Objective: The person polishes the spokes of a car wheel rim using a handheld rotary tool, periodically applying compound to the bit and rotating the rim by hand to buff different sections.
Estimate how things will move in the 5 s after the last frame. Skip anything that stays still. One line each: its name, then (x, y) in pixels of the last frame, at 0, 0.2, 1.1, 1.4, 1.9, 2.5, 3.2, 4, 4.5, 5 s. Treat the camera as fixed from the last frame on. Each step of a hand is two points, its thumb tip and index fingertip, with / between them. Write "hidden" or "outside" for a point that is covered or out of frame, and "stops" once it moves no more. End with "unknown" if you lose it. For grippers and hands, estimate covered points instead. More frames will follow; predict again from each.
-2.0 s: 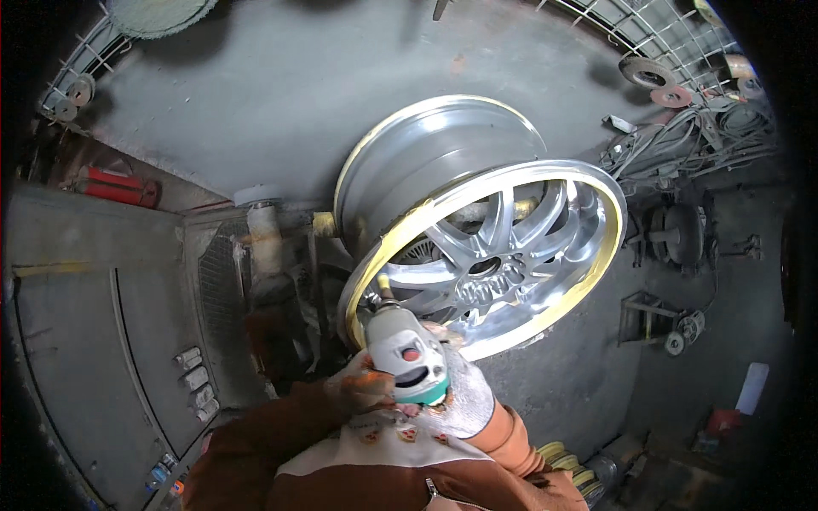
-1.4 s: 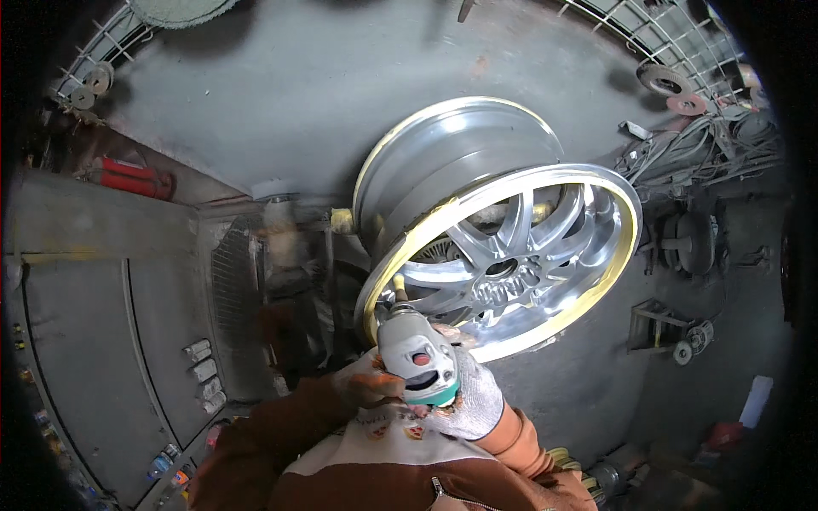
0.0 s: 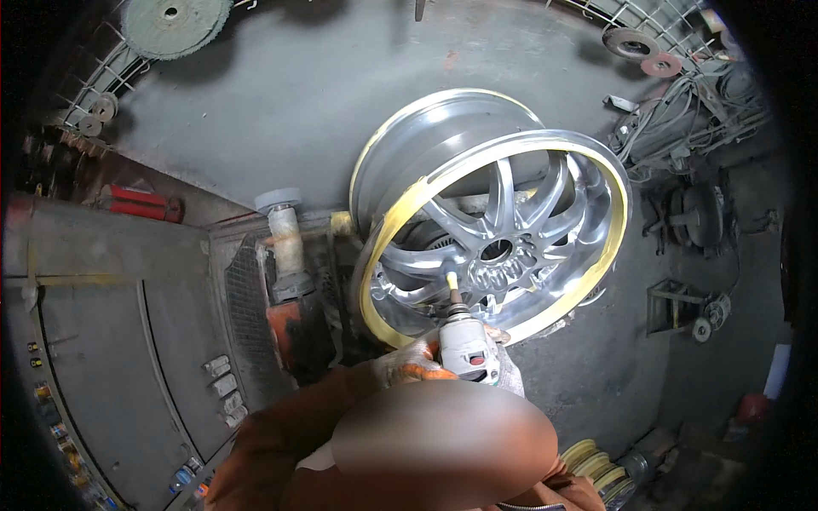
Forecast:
gray and teal angle grinder with polishing bit: (468, 347) (440, 350) (441, 352) (428, 353) (445, 349) (480, 349) (467, 347) (461, 340) stops
left hand: (450, 380)/(480, 334) (430, 381)/(459, 338) (424, 387)/(460, 336) (416, 373)/(443, 334) (436, 382)/(461, 337) (474, 387)/(498, 334) (465, 380)/(488, 331) (449, 382)/(470, 338) (450, 365)/(469, 326) (448, 376)/(465, 330)
right hand: (441, 389)/(457, 342) (432, 391)/(447, 341) (425, 392)/(440, 340) (417, 394)/(425, 343) (436, 388)/(440, 342) (458, 384)/(466, 342) (447, 396)/(457, 344) (437, 395)/(457, 336) stops

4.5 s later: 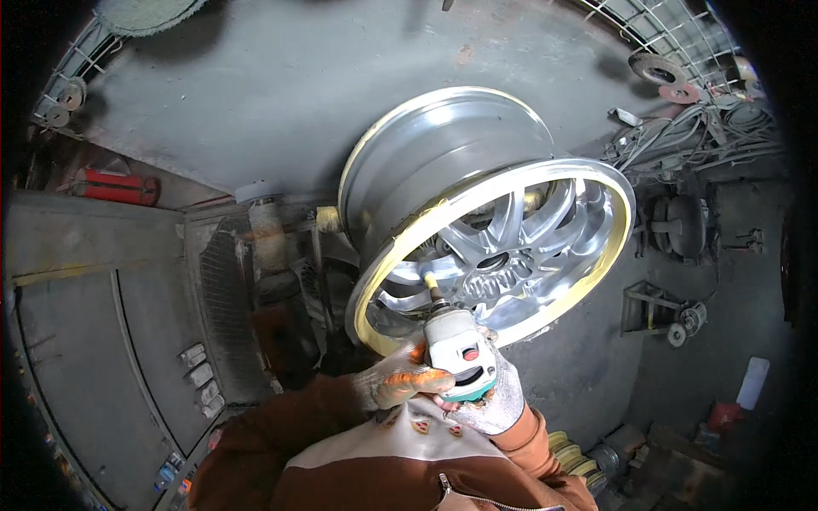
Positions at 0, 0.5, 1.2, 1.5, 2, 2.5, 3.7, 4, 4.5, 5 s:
gray and teal angle grinder with polishing bit: (456, 347) (457, 349) (459, 345) (477, 339) (475, 345) (485, 344) (462, 348) (421, 348) (425, 345) (458, 339)
left hand: (449, 383)/(464, 338) (445, 392)/(459, 342) (450, 377)/(464, 334) (470, 371)/(490, 331) (469, 381)/(480, 334) (484, 376)/(491, 337) (451, 377)/(467, 342) (424, 377)/(441, 341) (420, 375)/(441, 342) (445, 363)/(466, 331)
right hand: (434, 404)/(453, 344) (431, 406)/(451, 346) (442, 399)/(461, 340) (449, 391)/(469, 341) (448, 403)/(464, 351) (449, 405)/(463, 357) (435, 405)/(458, 347) (413, 408)/(435, 336) (423, 398)/(446, 330) (436, 399)/(458, 340)

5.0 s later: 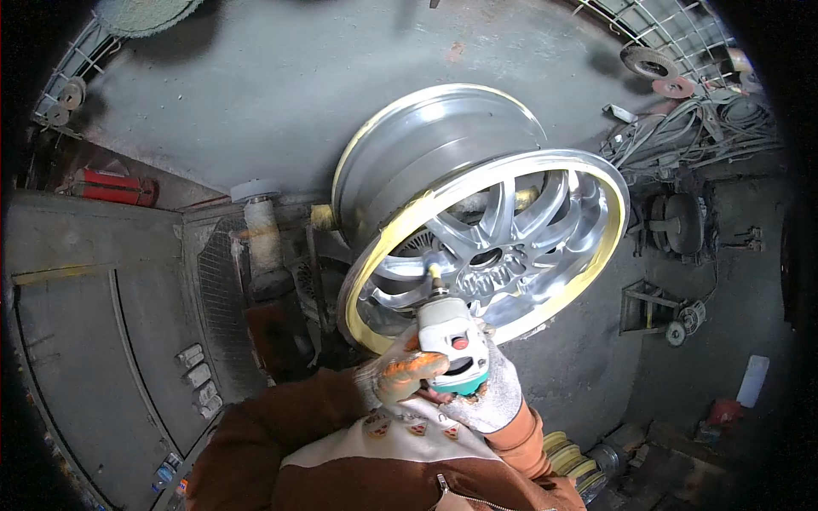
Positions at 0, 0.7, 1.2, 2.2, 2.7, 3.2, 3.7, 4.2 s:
gray and teal angle grinder with polishing bit: (450, 335) (416, 336) (429, 339) (458, 334) (451, 342) (459, 343) (428, 343) (420, 343)
left hand: (436, 359)/(459, 327) (411, 365)/(434, 332) (422, 370)/(443, 333) (453, 358)/(473, 325) (444, 374)/(461, 331) (456, 371)/(469, 336) (423, 356)/(436, 334) (425, 375)/(436, 329)
right hand: (428, 395)/(450, 336) (408, 396)/(430, 327) (418, 398)/(442, 332) (442, 389)/(464, 332) (437, 398)/(462, 338) (438, 400)/(457, 342) (424, 402)/(445, 334) (419, 398)/(437, 332)

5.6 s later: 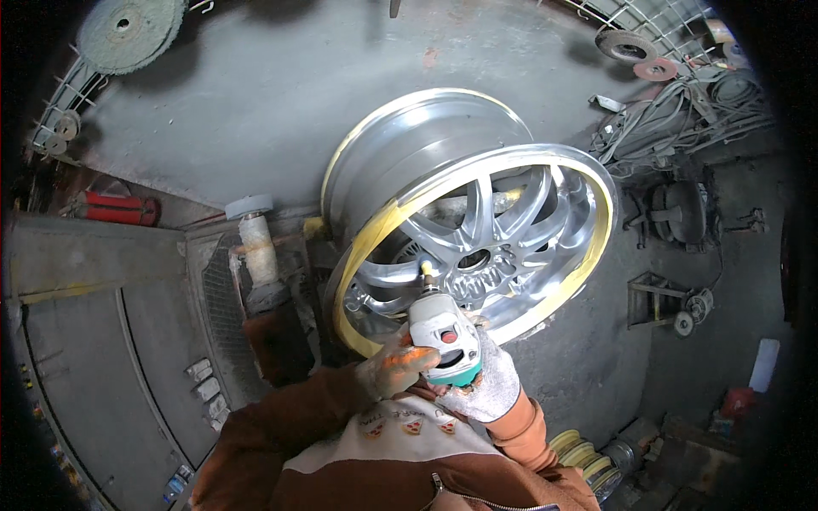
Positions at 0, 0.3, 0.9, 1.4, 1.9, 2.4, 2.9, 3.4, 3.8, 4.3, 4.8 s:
gray and teal angle grinder with polishing bit: (441, 330) (441, 335) (425, 341) (411, 348) (391, 342) (381, 328) (385, 341) stops
left hand: (435, 360)/(452, 326) (434, 362)/(451, 329) (416, 370)/(438, 334) (402, 374)/(421, 336) (385, 374)/(402, 331) (377, 355)/(395, 316) (387, 375)/(403, 331) (385, 357)/(402, 333) (383, 372)/(401, 333) (383, 372)/(397, 330) (382, 372)/(391, 327)
right hand: (429, 384)/(448, 328) (425, 392)/(442, 336) (413, 396)/(427, 338) (405, 401)/(414, 341) (392, 393)/(397, 345) (380, 384)/(388, 316) (390, 394)/(393, 335) (389, 396)/(393, 340) (390, 394)/(395, 338) (382, 390)/(387, 335) (387, 388)/(387, 340)

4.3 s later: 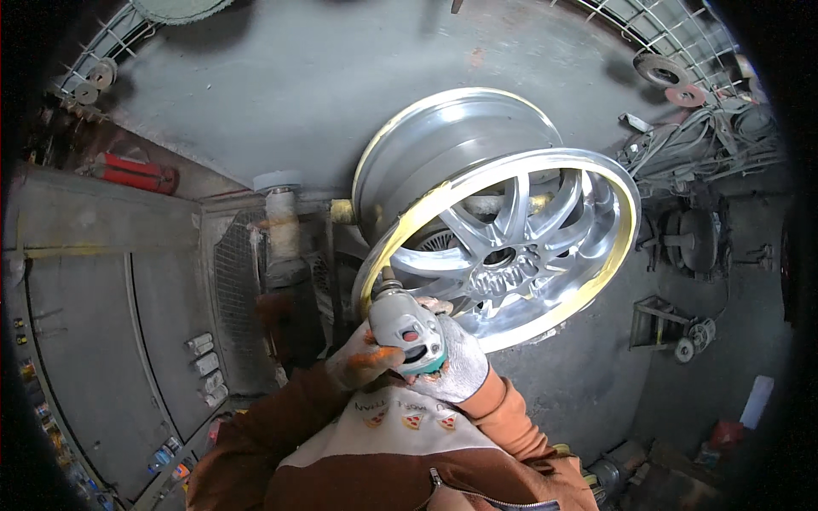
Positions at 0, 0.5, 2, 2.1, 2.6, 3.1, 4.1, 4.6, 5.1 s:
gray and teal angle grinder with polishing bit: (403, 328) (400, 329) (417, 351) (423, 353) (438, 356) (453, 354) (411, 350) (404, 345) (428, 333)
left hand: (402, 358)/(417, 319) (399, 359)/(411, 315) (422, 378)/(440, 333) (423, 378)/(443, 333) (439, 385)/(460, 333) (449, 374)/(467, 335) (409, 375)/(432, 328) (404, 371)/(424, 322) (430, 364)/(442, 318)
right hand: (399, 377)/(410, 321) (403, 376)/(408, 327) (414, 392)/(424, 346) (413, 392)/(425, 347) (427, 388)/(439, 349) (444, 386)/(459, 342) (404, 389)/(414, 341) (399, 384)/(406, 334) (412, 380)/(424, 323)

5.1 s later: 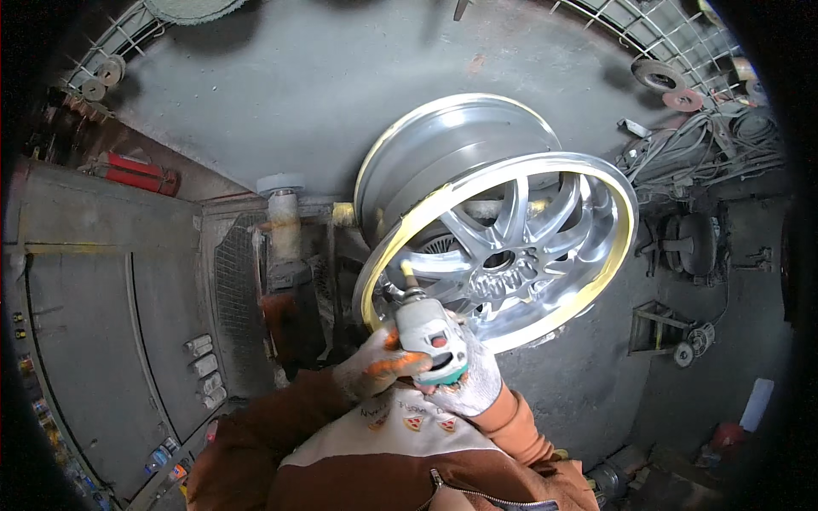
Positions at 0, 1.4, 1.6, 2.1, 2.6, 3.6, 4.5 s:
gray and teal angle grinder with polishing bit: (428, 333) (407, 314) (409, 311) (418, 337) (417, 330) (413, 345) (453, 338)
left hand: (430, 363)/(442, 319) (406, 337)/(420, 302) (406, 336)/(420, 300) (411, 361)/(430, 328) (407, 363)/(427, 321) (411, 371)/(426, 325) (441, 363)/(455, 327)
right hand: (413, 380)/(424, 324) (403, 364)/(411, 304) (403, 364)/(413, 301) (413, 387)/(423, 328) (405, 382)/(424, 321) (408, 388)/(417, 334) (427, 391)/(454, 330)

